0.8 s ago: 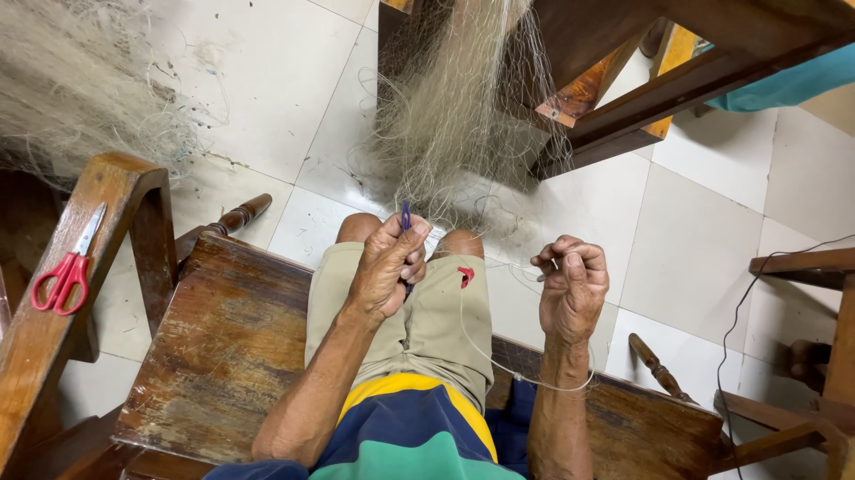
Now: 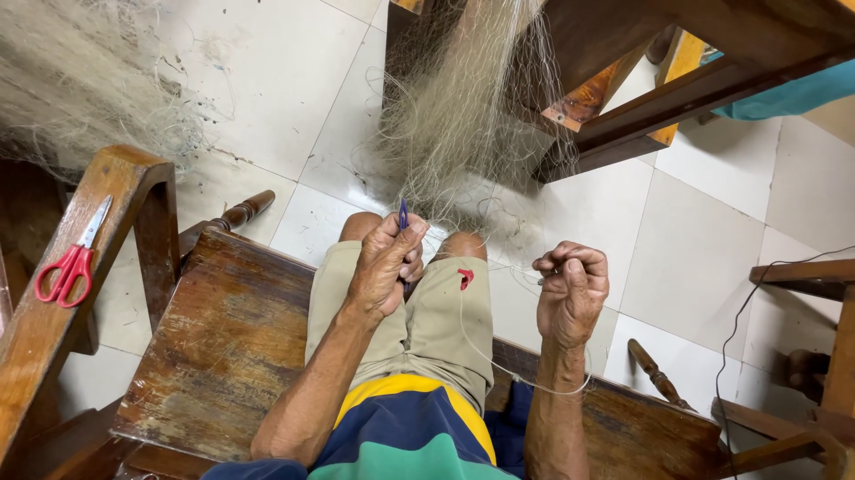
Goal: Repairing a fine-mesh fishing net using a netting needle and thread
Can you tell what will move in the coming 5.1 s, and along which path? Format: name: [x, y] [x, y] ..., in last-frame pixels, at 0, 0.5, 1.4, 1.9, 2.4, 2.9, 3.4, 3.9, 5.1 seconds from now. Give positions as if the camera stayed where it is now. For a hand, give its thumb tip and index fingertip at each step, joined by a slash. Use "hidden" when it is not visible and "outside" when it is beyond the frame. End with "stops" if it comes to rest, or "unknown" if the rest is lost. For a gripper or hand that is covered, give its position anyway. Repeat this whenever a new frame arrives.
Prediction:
purple netting needle: [403, 221] [401, 216] [403, 213] [399, 215] [392, 213] [377, 210] [373, 202] [365, 194] [365, 185]
small red plastic piece: [466, 277] [466, 277] [466, 277] [466, 277] [466, 277] [457, 275] [454, 276] [448, 274] [457, 271]
left hand: [422, 222]/[421, 223] [420, 215]/[419, 217] [422, 213]/[422, 215] [418, 215]/[417, 217] [410, 211]/[409, 214] [391, 208]/[393, 212] [387, 199]/[390, 207] [380, 192]/[383, 197] [382, 181]/[382, 188]
right hand: [575, 259]/[573, 255] [578, 264]/[578, 258] [565, 259]/[571, 247] [563, 261]/[568, 249] [570, 261]/[575, 251] [568, 261]/[572, 254] [561, 261]/[562, 251] [564, 262]/[564, 249] [581, 297]/[575, 232]

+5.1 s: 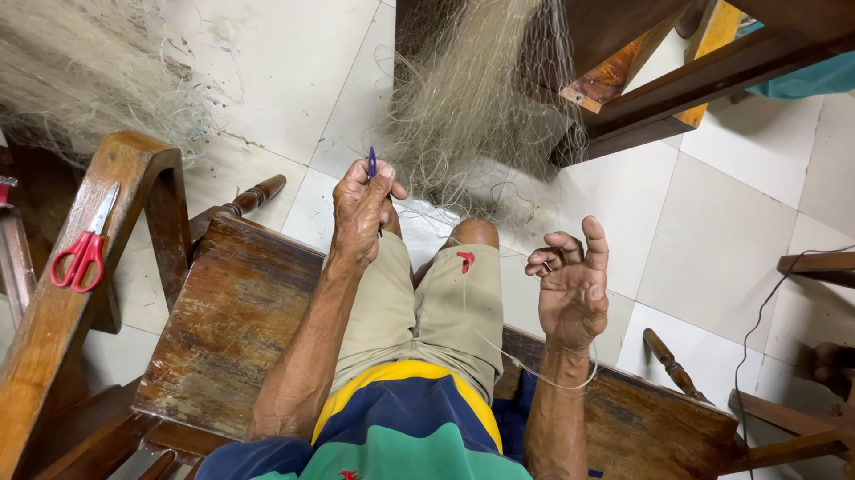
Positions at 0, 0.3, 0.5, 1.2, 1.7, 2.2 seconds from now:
purple netting needle: [371, 171] [375, 165] [376, 163] [381, 165] [386, 180] [420, 221]
small red plastic piece: [466, 260] [464, 262] [465, 259] [472, 258] [498, 261] [492, 257]
left hand: [389, 166]/[389, 173] [392, 161]/[394, 167] [394, 160]/[395, 165] [395, 166]/[400, 163] [402, 178]/[410, 174] [442, 230]/[446, 228]

